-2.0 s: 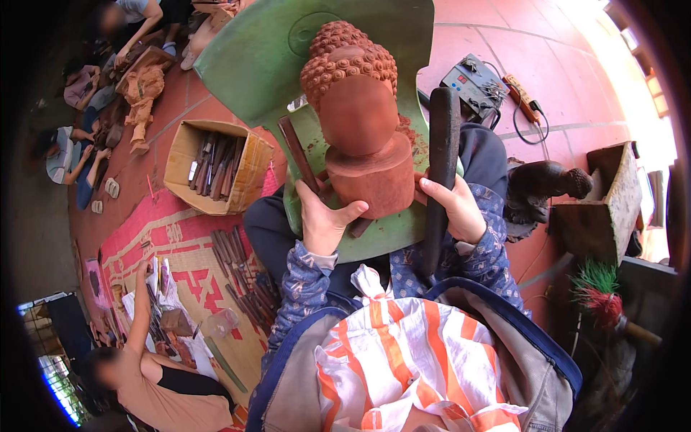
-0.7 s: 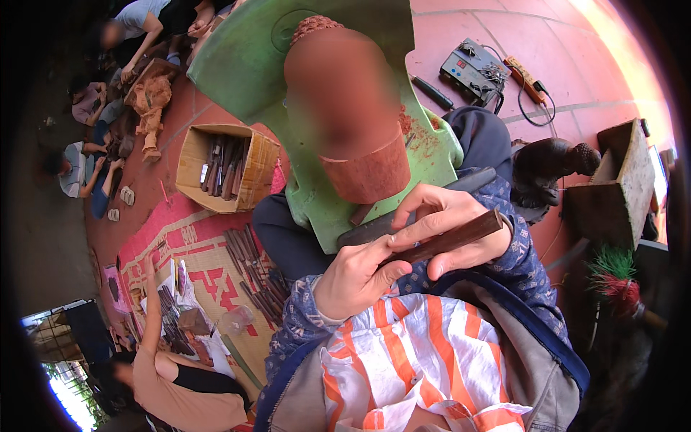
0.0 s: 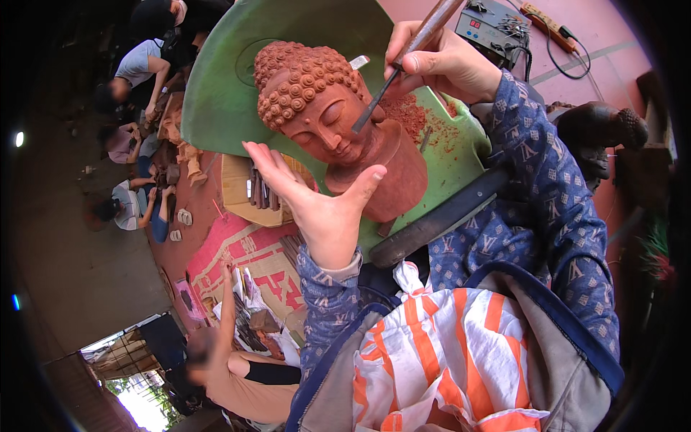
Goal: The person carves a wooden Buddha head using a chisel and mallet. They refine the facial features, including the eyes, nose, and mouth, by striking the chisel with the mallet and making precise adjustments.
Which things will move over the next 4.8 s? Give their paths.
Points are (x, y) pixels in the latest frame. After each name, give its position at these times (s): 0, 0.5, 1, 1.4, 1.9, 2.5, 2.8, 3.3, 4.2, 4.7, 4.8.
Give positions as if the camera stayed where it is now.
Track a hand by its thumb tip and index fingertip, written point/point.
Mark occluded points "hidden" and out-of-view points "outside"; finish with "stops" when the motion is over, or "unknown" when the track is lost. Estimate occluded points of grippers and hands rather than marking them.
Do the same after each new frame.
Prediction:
wooden-handled chisel: (410, 54) (386, 51) (380, 52) (380, 51) (379, 51) (375, 54) (378, 50) (462, 26) (379, 68) stops
small wooden wedge: (385, 228) (385, 228) (385, 228) (385, 228) (385, 228) (385, 228) (385, 228) (385, 228) (389, 210) (377, 201) (377, 202)
left hand: (377, 163)/(254, 145) (376, 121)/(238, 118) (366, 106)/(247, 110) (364, 107)/(250, 107) (364, 106)/(250, 105) (363, 109)/(252, 108) (376, 113)/(249, 107) (357, 153)/(243, 140) (401, 203)/(389, 199) (392, 192)/(378, 193) (393, 194)/(378, 191)
right hand: (403, 62)/(389, 57) (387, 46)/(379, 48) (383, 49)/(370, 49) (384, 49)/(373, 47) (382, 50)/(367, 50) (374, 57)/(356, 60) (382, 42)/(373, 47) (439, 43)/(441, 63) (353, 135)/(373, 67) (358, 131)/(380, 65) (360, 131)/(379, 68)

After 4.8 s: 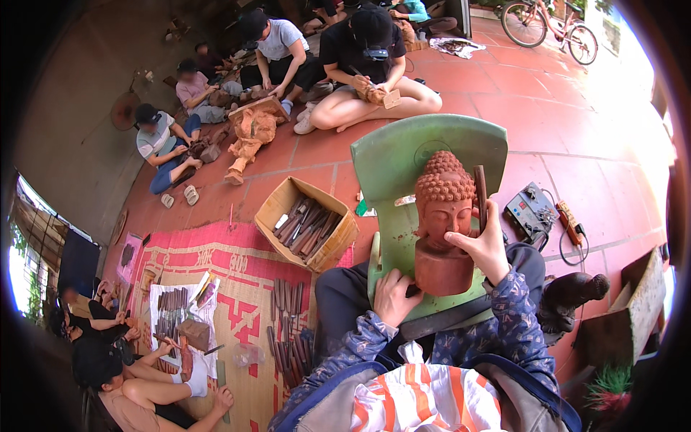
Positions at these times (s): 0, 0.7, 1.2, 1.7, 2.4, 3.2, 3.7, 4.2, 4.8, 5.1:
wooden-handled chisel: (482, 205) (509, 221) (510, 223) (504, 225) (525, 233) (532, 225) (500, 258) (499, 261) (523, 247) (527, 215)
left hand: (421, 293)/(412, 285) outside outside outside (498, 426)/(523, 385) (466, 263)/(438, 208) (467, 251)/(407, 206) (461, 249)/(411, 208) stops
right hand: (449, 234)/(475, 205) (490, 237)/(500, 216) (492, 241)/(502, 221) (487, 242)/(494, 223) (533, 228)/(515, 232) (532, 239)/(517, 260) (498, 269)/(485, 265) (497, 269)/(483, 267) (527, 251)/(519, 268) (535, 223)/(521, 235)

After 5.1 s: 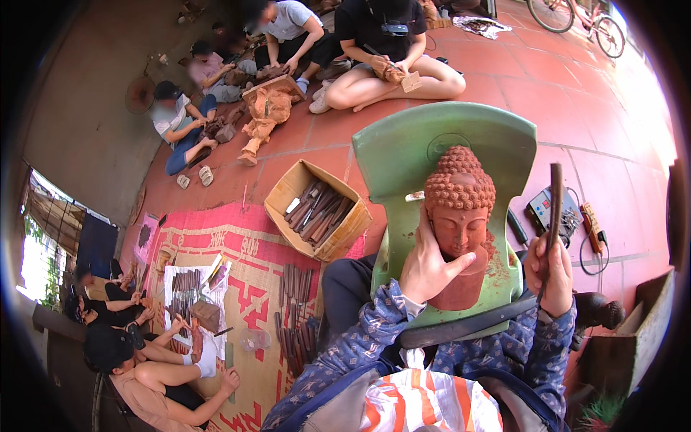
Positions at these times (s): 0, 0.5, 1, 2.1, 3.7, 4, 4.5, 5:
wooden-handled chisel: (552, 229) (540, 202) (532, 209) (515, 202) (527, 269) (532, 211) (528, 207) (521, 209)
left hand: (473, 257)/(421, 203) (467, 257)/(421, 204) (462, 256)/(422, 202) (460, 252)/(427, 203) (453, 308)/(444, 309) (461, 283)/(403, 207) (460, 268)/(405, 204) (458, 262)/(410, 203)
right hand: (559, 241)/(542, 251) (528, 208)/(521, 210) (513, 216)/(519, 210) (498, 213)/(505, 204) (513, 285)/(501, 282) (527, 215)/(516, 211) (520, 213)/(516, 208) (515, 213)/(510, 210)

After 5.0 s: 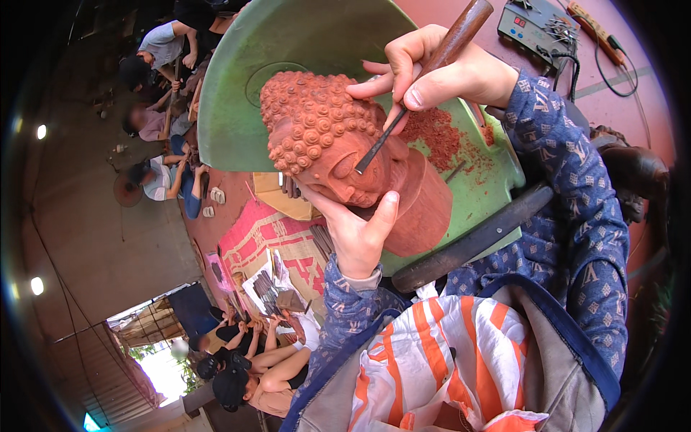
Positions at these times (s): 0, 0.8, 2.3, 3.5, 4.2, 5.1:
wooden-handled chisel: (424, 84) (421, 84) (423, 103) (439, 90) (441, 102) (435, 98)
left hand: (393, 193)/(301, 162) (391, 188)/(309, 156) (397, 184)/(306, 161) (392, 150)/(262, 143) stops
right hand: (411, 103)/(412, 94) (402, 97)/(410, 92) (410, 122)/(415, 107) (416, 96)/(419, 112) (414, 112)/(421, 124) (415, 102)/(418, 116)

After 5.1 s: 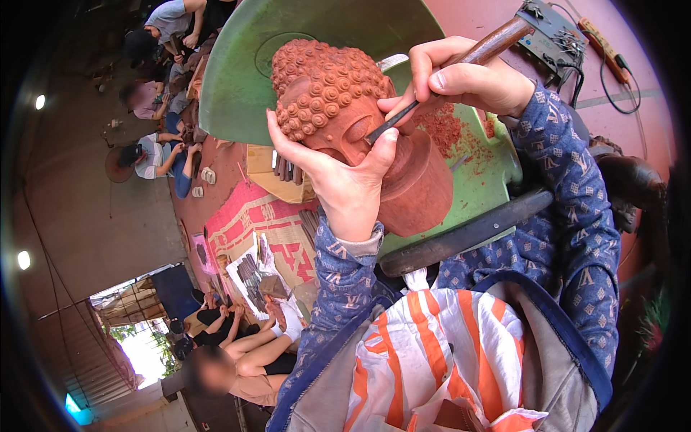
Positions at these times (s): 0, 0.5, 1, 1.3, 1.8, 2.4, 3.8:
wooden-handled chisel: (448, 80) (454, 81) (456, 81) (456, 85) (458, 86) (457, 86) (469, 105)
right hand: (429, 79)/(429, 97) (426, 94)/(429, 102) (434, 83)/(433, 95) (429, 91)/(432, 104) (430, 92)/(435, 102) (434, 85)/(436, 99) (432, 108)/(437, 121)

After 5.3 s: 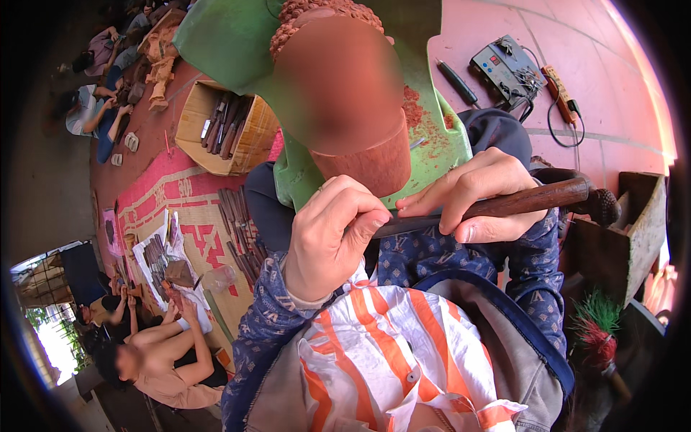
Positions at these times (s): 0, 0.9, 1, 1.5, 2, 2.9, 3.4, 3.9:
carved wooden Buddha head: (343, 92) (341, 97) (342, 95) (340, 95) (338, 94) (339, 96) (342, 91) (350, 75)
wooden-handled chisel: (480, 208) (451, 94) (451, 92) (447, 93) (447, 94) (441, 70) (448, 69) (476, 79)
left hand: (391, 219)/(377, 212) (383, 157)/(284, 85) (383, 157)/(284, 85) (386, 155)/(286, 82) (383, 156)/(279, 81) (381, 158)/(279, 82) (386, 154)/(284, 80) (403, 144)/(297, 77)
right hand: (460, 238)/(452, 229) (456, 100)/(434, 98) (455, 98)/(435, 96) (447, 101)/(437, 100) (443, 104)/(433, 100) (439, 74)/(419, 74) (448, 73)/(431, 73) (473, 80)/(471, 79)

